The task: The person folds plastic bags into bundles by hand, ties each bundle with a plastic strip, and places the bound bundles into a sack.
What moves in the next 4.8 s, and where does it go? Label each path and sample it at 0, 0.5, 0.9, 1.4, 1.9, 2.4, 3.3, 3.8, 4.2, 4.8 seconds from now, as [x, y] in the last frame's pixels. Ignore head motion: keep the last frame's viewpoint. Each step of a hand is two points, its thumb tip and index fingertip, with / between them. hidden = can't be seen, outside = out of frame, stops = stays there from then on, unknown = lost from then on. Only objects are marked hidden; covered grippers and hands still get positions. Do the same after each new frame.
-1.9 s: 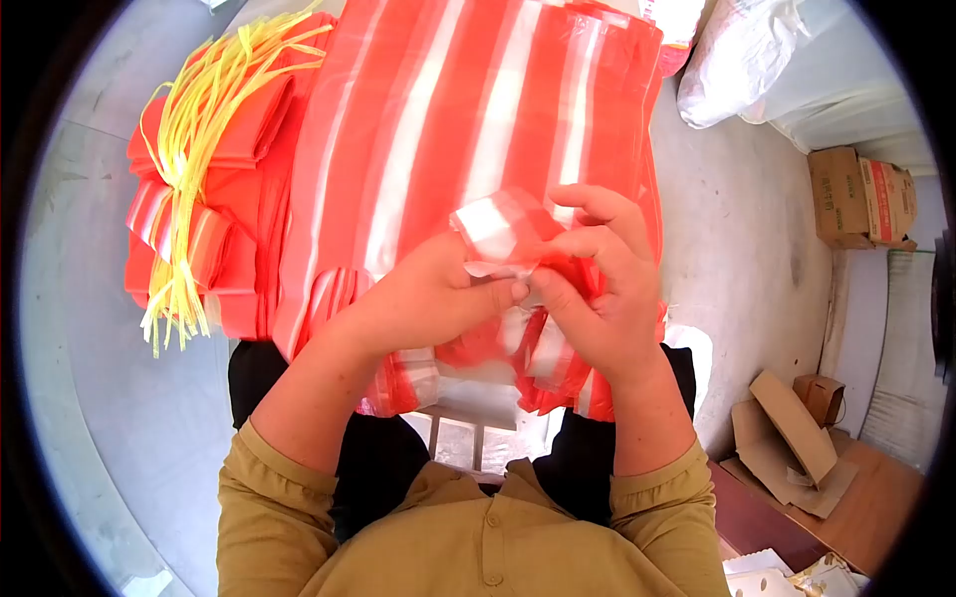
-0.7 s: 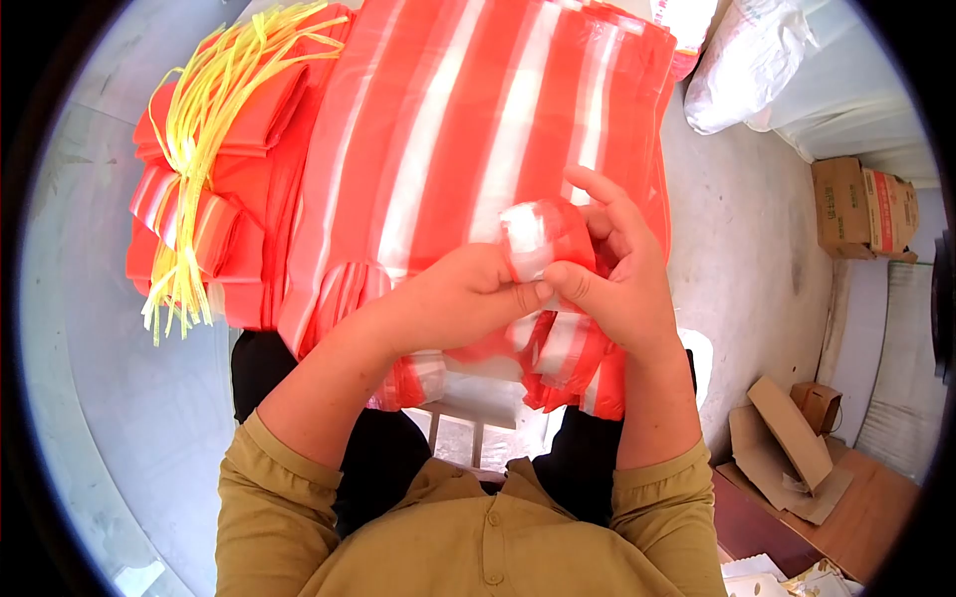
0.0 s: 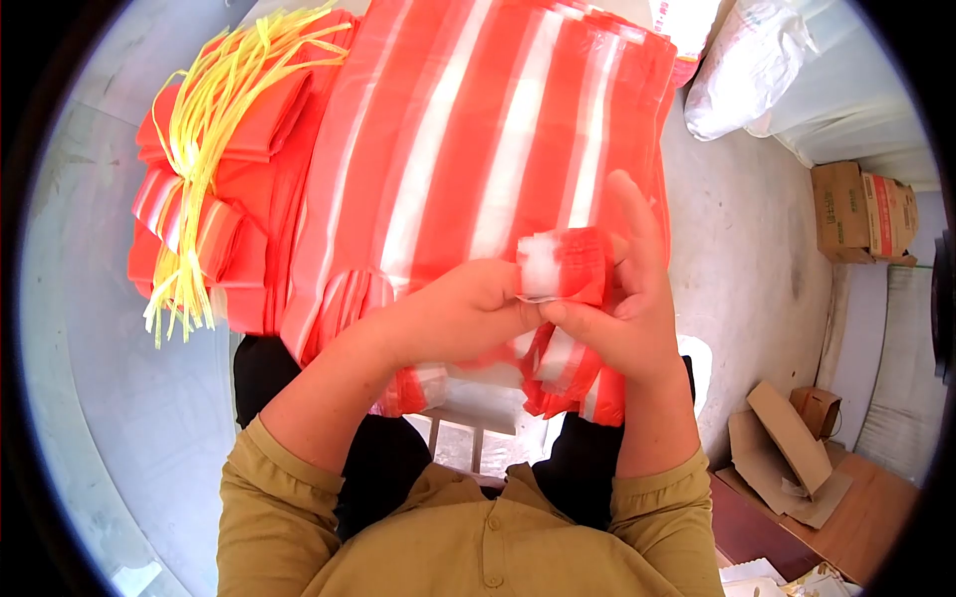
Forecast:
folded bunch of red-and-white striped plastic bags: [562, 264] [575, 275] [579, 269] [568, 249] [567, 250] [564, 261] [503, 209] [475, 189] [529, 221] [539, 221]
left hand: [538, 312]/[559, 306] [562, 318]/[569, 311] [569, 295]/[584, 297] [554, 266]/[563, 288] [541, 261]/[534, 255] [543, 261]/[530, 270] [419, 192]/[398, 203] [505, 267]/[527, 243] [502, 266]/[518, 233] [511, 273]/[522, 225]
right hand: [545, 312]/[595, 175] [543, 287]/[567, 207] [551, 272]/[552, 236] [561, 264]/[582, 190] [566, 254]/[584, 196] [576, 247]/[577, 206] [562, 272]/[559, 252] [557, 271]/[548, 255] [608, 258]/[603, 246] [590, 280]/[578, 267]

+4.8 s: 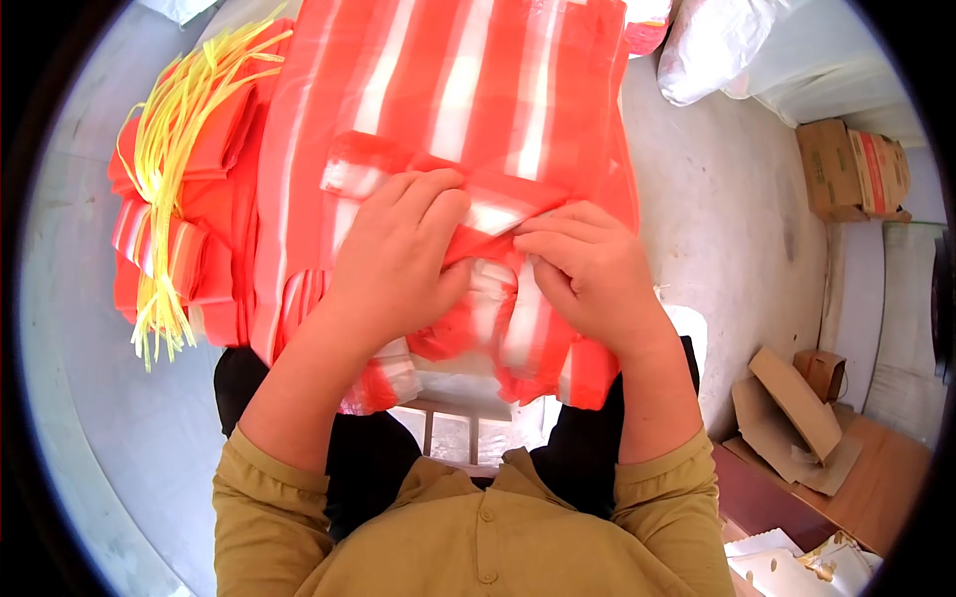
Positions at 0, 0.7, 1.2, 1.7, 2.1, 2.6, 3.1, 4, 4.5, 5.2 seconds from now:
folded bunch of red-and-white striped plastic bags: [481, 199] [463, 161] [456, 144] [424, 101] [422, 94] [429, 100] [412, 89] [391, 81] [427, 97] [511, 193]
left hand: [460, 256]/[461, 205] [421, 198]/[451, 170] [404, 176]/[429, 152] [339, 145]/[368, 125] [333, 140]/[360, 119] [335, 146]/[368, 123] [318, 131]/[347, 113] [304, 123]/[328, 111] [346, 139]/[376, 122] [478, 246]/[495, 196]
right hand: [545, 255]/[529, 243] [527, 255]/[498, 234] [498, 269]/[470, 250] [473, 290]/[447, 271] [458, 294]/[423, 259] [472, 272]/[444, 240] [436, 295]/[396, 249] [336, 299]/[313, 243] [341, 412]/[330, 388] [589, 196]/[578, 167]

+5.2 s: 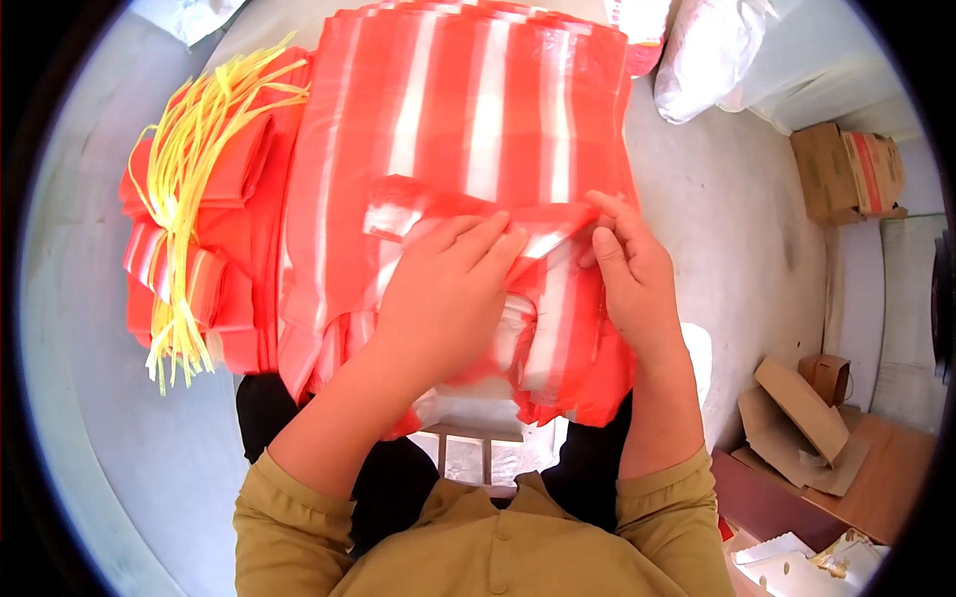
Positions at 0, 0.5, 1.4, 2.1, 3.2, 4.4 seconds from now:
folded bunch of red-and-white striped plastic bags: [526, 227] [502, 239] [485, 231] stops
left hand: [498, 279]/[513, 232] [466, 233]/[460, 194] [236, 178]/[278, 155] [261, 177]/[294, 160] [266, 179]/[303, 161] [275, 179]/[306, 163]
right hand: [600, 229]/[588, 200] [594, 236]/[586, 221] [669, 195]/[656, 178] [607, 202]/[620, 167] [752, 205]/[721, 169] [757, 206]/[725, 166]

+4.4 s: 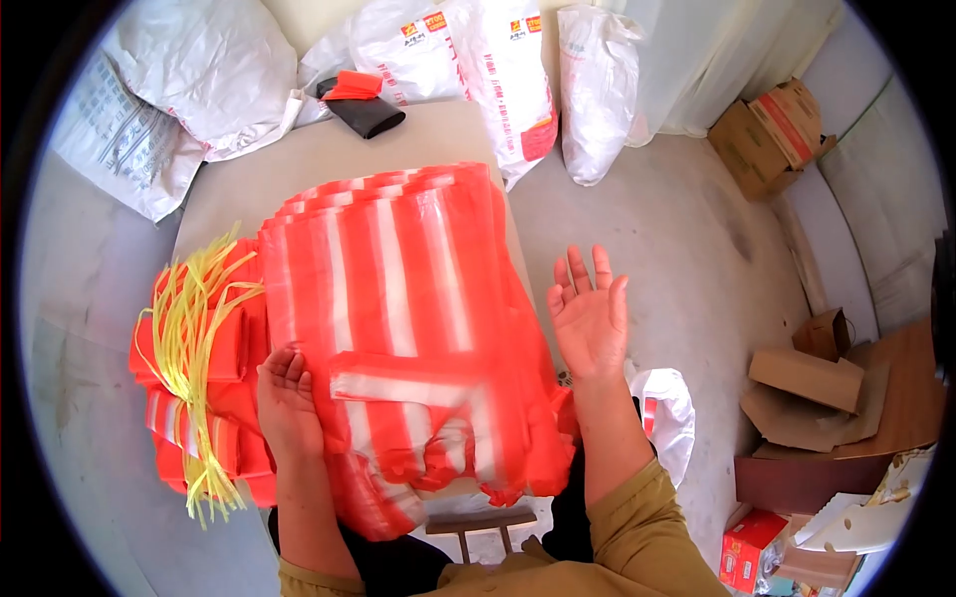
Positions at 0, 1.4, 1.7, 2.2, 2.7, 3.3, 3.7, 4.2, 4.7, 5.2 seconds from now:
stack of red-and-white striped plastic bags: [403, 321] [400, 326] [396, 326] [396, 323] [396, 322] [396, 318] [392, 317] [384, 318] [394, 323] [393, 324]
left hand: [261, 364]/[280, 349] [314, 370]/[285, 337] [313, 373]/[284, 337] [318, 374]/[286, 336] stops
right hand: [625, 274]/[595, 247] [484, 316]/[490, 274] [508, 282]/[501, 256] [513, 275]/[502, 251] [527, 262]/[500, 243] [478, 297]/[481, 245] [453, 338]/[432, 276] [434, 354]/[415, 292] [448, 359]/[443, 276] [471, 315]/[457, 271]

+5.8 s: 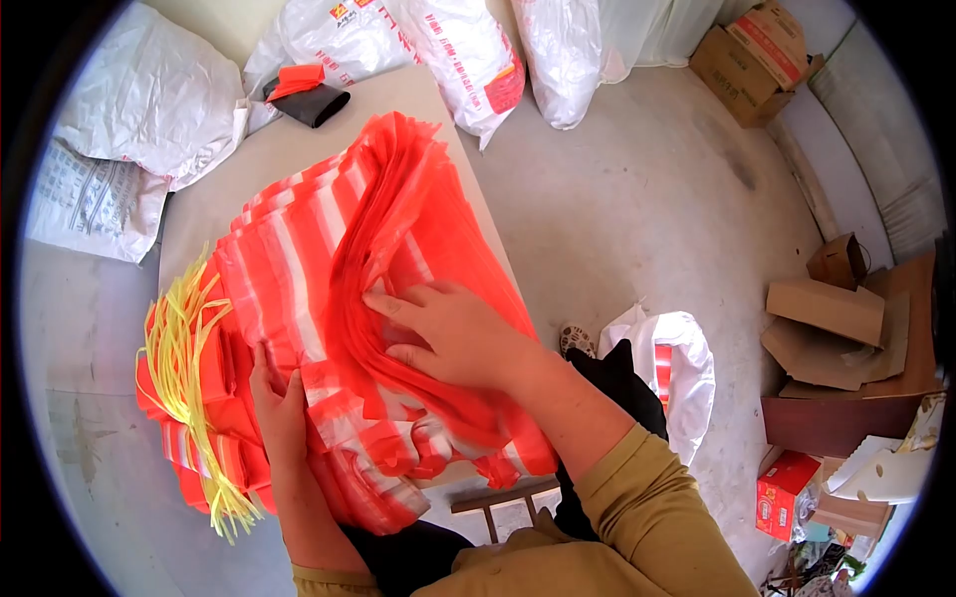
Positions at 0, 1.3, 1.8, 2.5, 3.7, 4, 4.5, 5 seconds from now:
folded bunch of red-and-white striped plastic bags: [341, 396] [341, 396] [341, 396] [344, 404] [310, 415] [289, 427] [307, 444] [336, 434]
stack of red-and-white striped plastic bags: [356, 310] [374, 308] [363, 318] [355, 326] [319, 336] [317, 336] [338, 345] [355, 340]
left hand: [295, 371]/[262, 341] [297, 369]/[263, 340] [300, 370]/[263, 340] [301, 371]/[262, 341] [333, 396]/[313, 376] [348, 418]/[334, 381] [220, 399]/[238, 376] [231, 397]/[253, 373]
right hand: [403, 355]/[376, 293] [433, 389]/[445, 310] [497, 384]/[490, 388] [432, 385]/[406, 341] [398, 380]/[376, 345] [375, 405]/[342, 373] [440, 380]/[453, 356] [466, 368]/[478, 346]

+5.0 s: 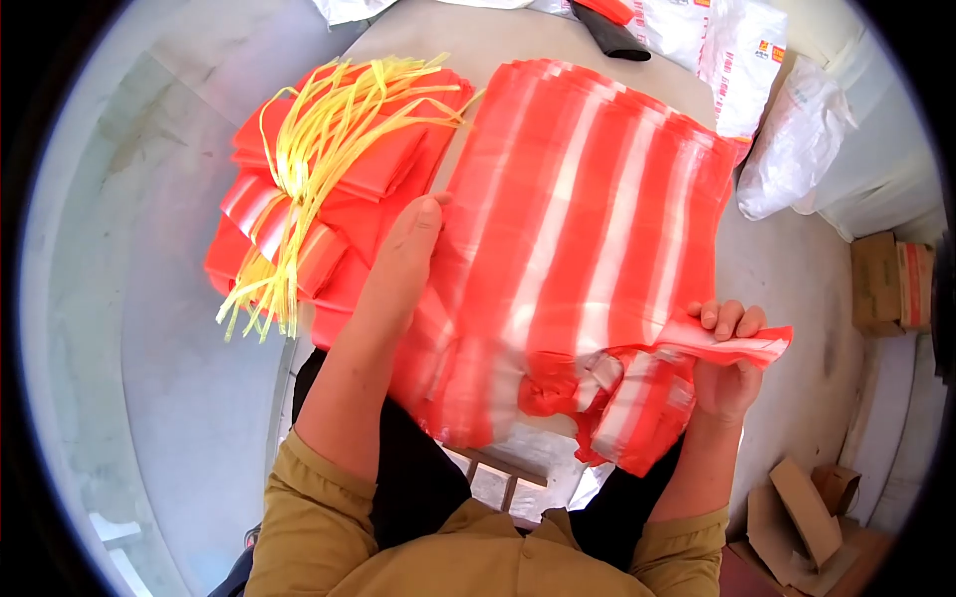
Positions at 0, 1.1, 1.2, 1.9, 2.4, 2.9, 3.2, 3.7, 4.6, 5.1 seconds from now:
folded bunch of red-and-white striped plastic bags: [720, 343] [704, 315] [703, 316] [710, 377] [718, 381] [644, 351] [573, 326] [555, 324] [554, 322] [542, 310]
left hand: [426, 200]/[448, 197] [450, 306]/[480, 275] [433, 303]/[457, 279] [411, 307]/[439, 272] [483, 293]/[493, 252] [519, 307]/[534, 288] [515, 297]/[539, 269] [528, 311]/[543, 283] [516, 329]/[531, 306] [524, 307]/[526, 295]
right hand: [745, 355]/[737, 344] [746, 307]/[739, 304] [742, 307]/[737, 306] [695, 373]/[698, 363] [685, 371]/[692, 368] [630, 356]/[623, 324] [573, 337]/[565, 302] [570, 362]/[560, 344] [574, 342]/[575, 338] [557, 358]/[550, 332]

